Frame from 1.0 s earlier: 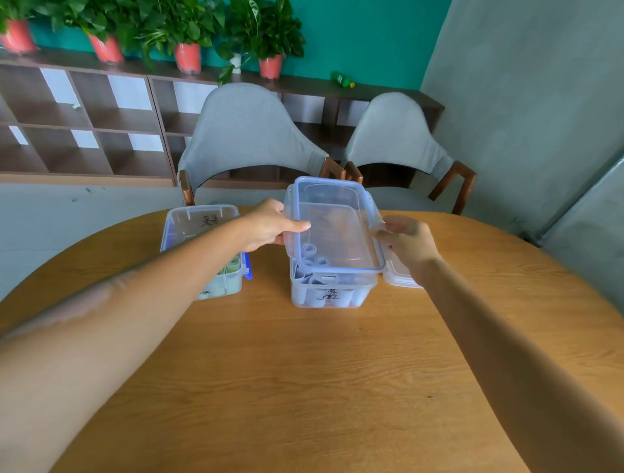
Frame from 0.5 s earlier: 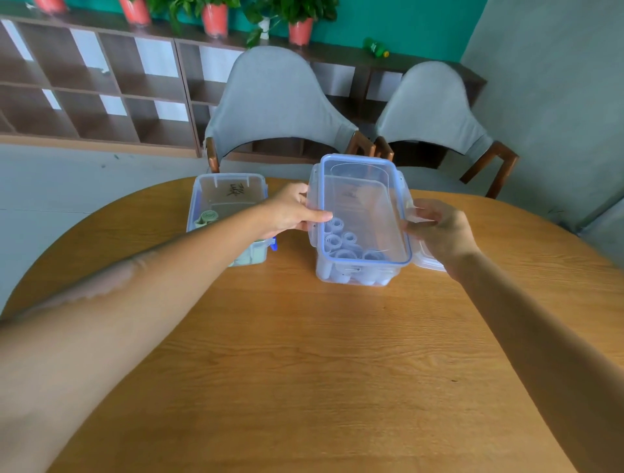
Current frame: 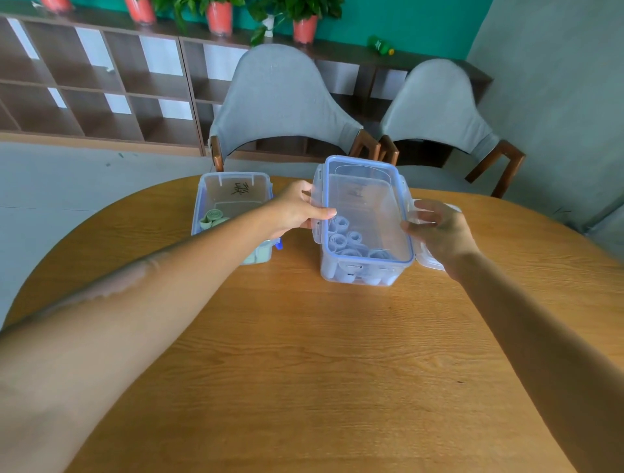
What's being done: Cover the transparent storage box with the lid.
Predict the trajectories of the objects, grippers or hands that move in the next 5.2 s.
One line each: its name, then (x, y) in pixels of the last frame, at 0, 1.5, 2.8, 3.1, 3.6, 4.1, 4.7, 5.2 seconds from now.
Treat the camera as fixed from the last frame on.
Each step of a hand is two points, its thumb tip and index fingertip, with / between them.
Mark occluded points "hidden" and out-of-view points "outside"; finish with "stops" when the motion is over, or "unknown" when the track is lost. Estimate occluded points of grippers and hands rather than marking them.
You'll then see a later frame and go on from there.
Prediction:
small clear lid with blue label: (436, 237) (436, 237) (441, 231) (448, 229) (308, 143) (203, 194) (209, 204) (208, 205)
left hand: (336, 216)/(322, 197) (368, 214)/(366, 193) (387, 266)/(390, 223) (386, 246)/(383, 210) (232, 203)/(238, 199) (169, 210)/(174, 203) (205, 211)/(199, 223) (205, 204)/(203, 206)
right hand: (403, 222)/(414, 202) (387, 188)/(387, 174) (405, 230)/(448, 216) (420, 221)/(460, 215) (285, 149)/(332, 135) (182, 205)/(240, 188) (251, 198)/(267, 218) (253, 190)/(272, 204)

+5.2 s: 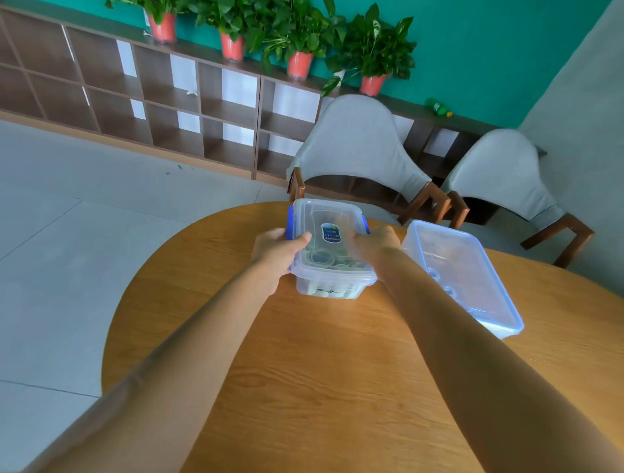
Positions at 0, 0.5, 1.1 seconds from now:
small clear lid with blue label: (331, 238) (330, 225) (334, 227)
right hand: (350, 227)/(363, 243) (362, 226)/(361, 215) (362, 217)/(359, 228)

